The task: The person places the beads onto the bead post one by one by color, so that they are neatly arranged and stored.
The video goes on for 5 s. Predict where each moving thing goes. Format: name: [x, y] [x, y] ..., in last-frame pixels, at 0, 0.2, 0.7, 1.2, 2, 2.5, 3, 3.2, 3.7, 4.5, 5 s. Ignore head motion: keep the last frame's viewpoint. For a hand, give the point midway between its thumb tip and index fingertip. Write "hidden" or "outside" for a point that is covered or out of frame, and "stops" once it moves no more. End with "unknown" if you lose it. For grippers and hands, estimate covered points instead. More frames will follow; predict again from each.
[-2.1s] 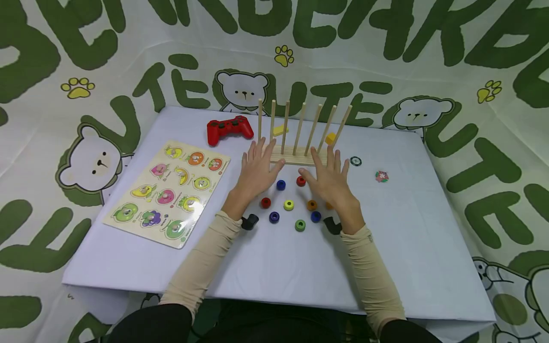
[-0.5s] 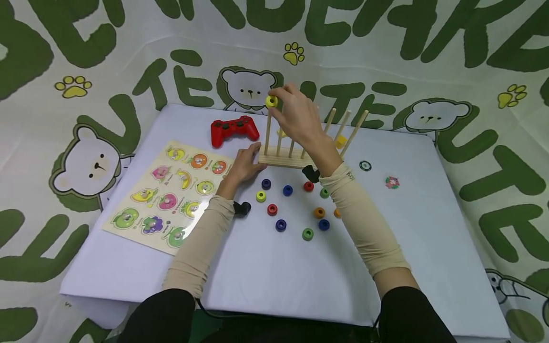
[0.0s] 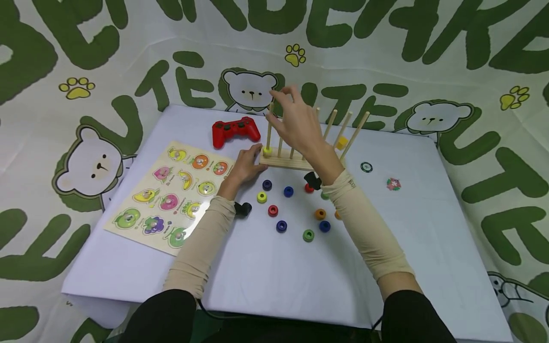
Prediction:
yellow bead: [262, 197] [262, 197] [261, 198] [273, 147] [271, 104] [266, 150] stops
red bead: [309, 189] [309, 189] [309, 189] [309, 189] [309, 189] [309, 189] [309, 188] [308, 187] [294, 128] [286, 106] [278, 155]
right hand: [263, 103] [259, 148] [255, 199] [266, 150] [263, 102] [273, 113] [305, 189] [305, 189] [289, 129] [279, 105] [275, 124]

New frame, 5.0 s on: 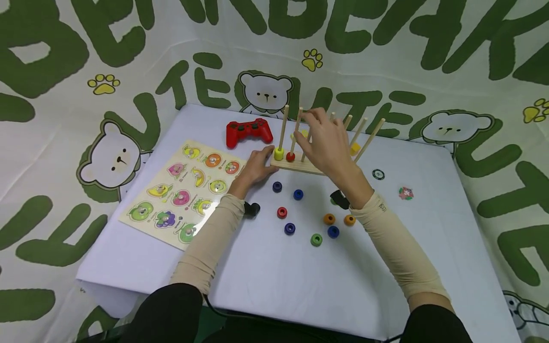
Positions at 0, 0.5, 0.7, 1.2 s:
red bead: [281, 212] [281, 212] [282, 213] [301, 135]
right hand: [291, 127] [277, 215] [276, 216] [296, 136]

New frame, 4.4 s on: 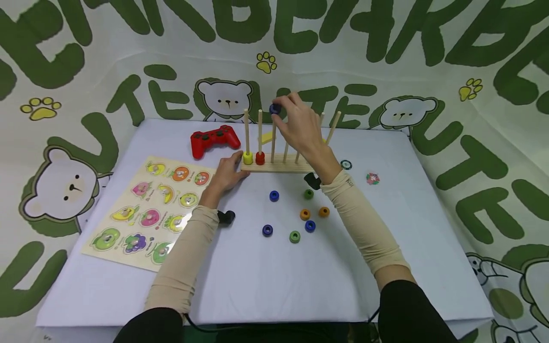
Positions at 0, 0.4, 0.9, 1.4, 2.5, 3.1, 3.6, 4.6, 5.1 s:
dark purple bead: [274, 109] [276, 115] [272, 160] stops
dark purple bead: [267, 231] [267, 231] [267, 231] [267, 229] [276, 109] [272, 155] stops
green bead: [308, 193] [308, 193] [308, 193] [308, 193] [308, 193] [308, 193] [309, 193] [292, 111] [291, 113]
right hand: [268, 107] [267, 109] [260, 185] [260, 235] [267, 107] [273, 111] [300, 189] [286, 108] [285, 109]

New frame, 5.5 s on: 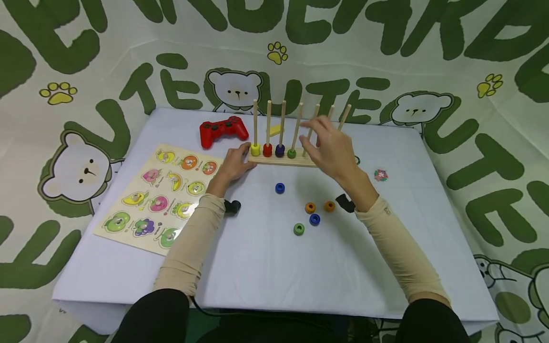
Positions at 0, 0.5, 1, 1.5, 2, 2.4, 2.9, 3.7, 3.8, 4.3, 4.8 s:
green bead: [298, 229] [298, 228] [303, 143] [302, 104] [295, 129] [291, 149] stops
orange bead: [329, 206] [329, 206] [329, 206] [329, 206] [329, 206] [329, 206] [328, 198] [318, 105] [318, 104] [304, 146] [302, 155]
right hand: [294, 136] [291, 232] [294, 144] [294, 101] [294, 101] [315, 165] [321, 198] [311, 102] [311, 102] [313, 107] [304, 202]

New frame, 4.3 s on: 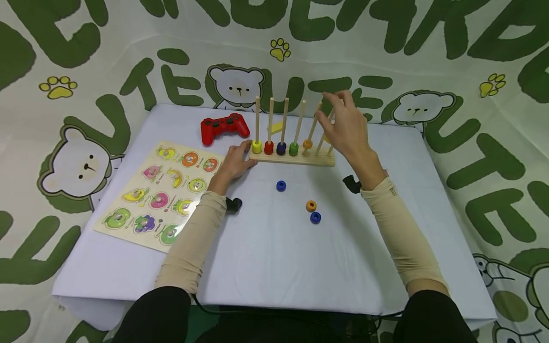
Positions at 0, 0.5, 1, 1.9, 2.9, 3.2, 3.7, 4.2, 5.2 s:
orange bead: [311, 206] [310, 205] [314, 160] [319, 106] [307, 148] stops
blue bead: [280, 186] [280, 186] [280, 186] [280, 186] [282, 186] [287, 182] [338, 104] [335, 108] [317, 154]
right hand: [317, 105] [306, 200] [308, 162] [316, 102] [277, 186] [282, 181] [334, 102] [333, 102] [306, 219]

